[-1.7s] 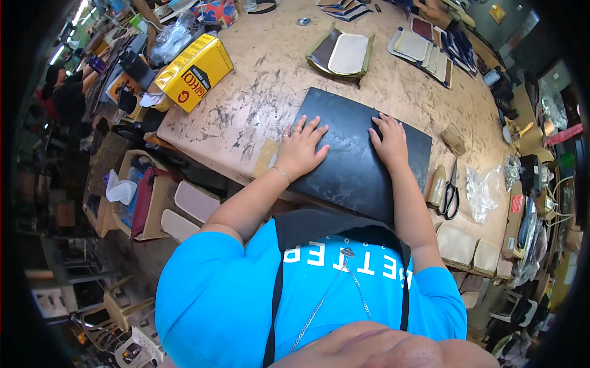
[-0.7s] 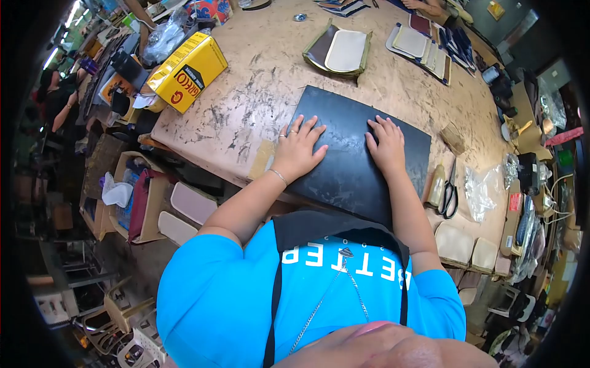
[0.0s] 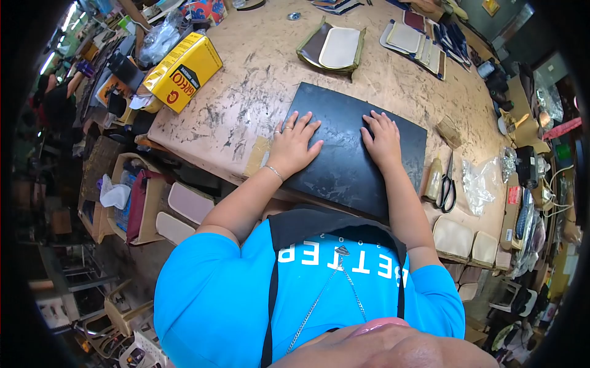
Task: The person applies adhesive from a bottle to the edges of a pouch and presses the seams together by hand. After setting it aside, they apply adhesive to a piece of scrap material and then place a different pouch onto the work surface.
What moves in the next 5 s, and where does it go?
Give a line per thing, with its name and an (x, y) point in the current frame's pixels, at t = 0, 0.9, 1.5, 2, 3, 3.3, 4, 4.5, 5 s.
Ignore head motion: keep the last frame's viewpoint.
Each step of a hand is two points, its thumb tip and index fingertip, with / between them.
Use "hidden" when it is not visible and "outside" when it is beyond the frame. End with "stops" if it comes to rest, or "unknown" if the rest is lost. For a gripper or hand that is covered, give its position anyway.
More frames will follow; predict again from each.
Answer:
left hand: (318, 143)/(317, 123) (333, 149)/(327, 123) unknown

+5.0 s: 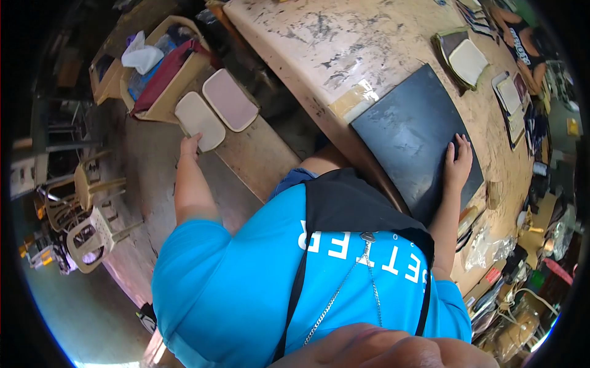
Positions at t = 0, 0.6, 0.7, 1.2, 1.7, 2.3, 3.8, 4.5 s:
stack of olive and cream pouches: (463, 59) (463, 59) (463, 59) (463, 58) (461, 31) outside stops
crumpled brown scrap material: (493, 194) (493, 194) (493, 194) (493, 194) (493, 194) (493, 194) (443, 151) (447, 149)
adhesive squeeze bottle: (468, 218) (468, 218) (468, 218) (468, 218) (468, 218) (468, 218) (466, 224) (456, 209)
left hand: (201, 131)/(193, 133) (311, 75)/(306, 51) (376, 81)/(387, 58) (463, 58)/(430, 44) (463, 23)/(459, 19) (454, 59)/(452, 49) (472, 160)/(477, 156) (489, 157)/(486, 158)
right hand: (452, 145)/(458, 135) (452, 145)/(459, 136) (452, 145)/(459, 137) (456, 147)/(462, 141) (458, 146)/(464, 141) (458, 145)/(465, 141) (475, 208)/(486, 211) (469, 197)/(465, 192)

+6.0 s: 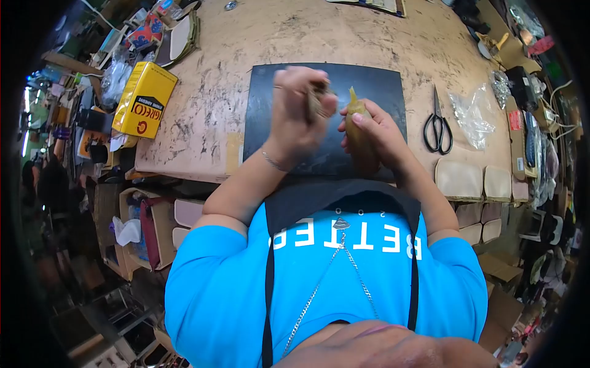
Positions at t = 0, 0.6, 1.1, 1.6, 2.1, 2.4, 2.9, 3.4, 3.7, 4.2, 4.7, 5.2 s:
crumpled brown scrap material: (315, 101) (320, 95) (289, 78) (332, 88) (262, 105) (285, 108) (318, 91) (366, 52) (379, 47) stops
adhesive squeeze bottle: (360, 136) (355, 149) (369, 122) (354, 120) (417, 106) stops
stack of blue pouches with cream trim: hidden hidden hidden hidden hidden hidden hidden hidden hidden (219, 25) (219, 25) (238, 28)
left hand: (330, 93)/(316, 74) (318, 79)/(315, 73) (274, 48)/(285, 41) (341, 93)/(330, 71) (243, 89)/(250, 81) (264, 96)/(279, 100) (285, 98)/(283, 101) (292, 105)/(289, 104) (293, 104)/(290, 105) (195, 62)/(179, 51) (137, 33)/(128, 31) (243, 37)/(229, 43)
right hand: (351, 116)/(344, 115) (341, 144)/(339, 138) (356, 117)/(363, 110) (343, 128)/(348, 110) (406, 94)/(421, 85) (359, 95)/(362, 67) (315, 100)/(317, 67) (361, 63)/(364, 43) (353, 68)/(361, 57) (353, 67)/(361, 61) stops

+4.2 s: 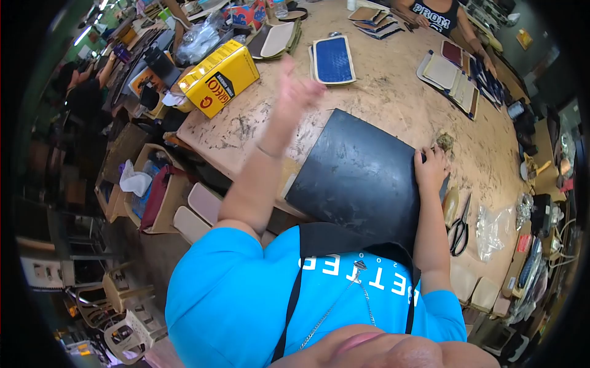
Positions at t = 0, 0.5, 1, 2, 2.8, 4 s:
stack of blue pouches with cream trim: (333, 60) (333, 60) (337, 63) (302, 99) (310, 98) (306, 102)
left hand: (308, 86)/(292, 62) (264, 18)/(253, 8) (335, 73)/(320, 70) (297, 111)/(298, 106) (304, 96)/(290, 89) (310, 94)/(299, 79)
right hand: (417, 153)/(425, 150) (417, 152)/(425, 149) (418, 151)/(425, 150) (413, 170)/(424, 157) stops

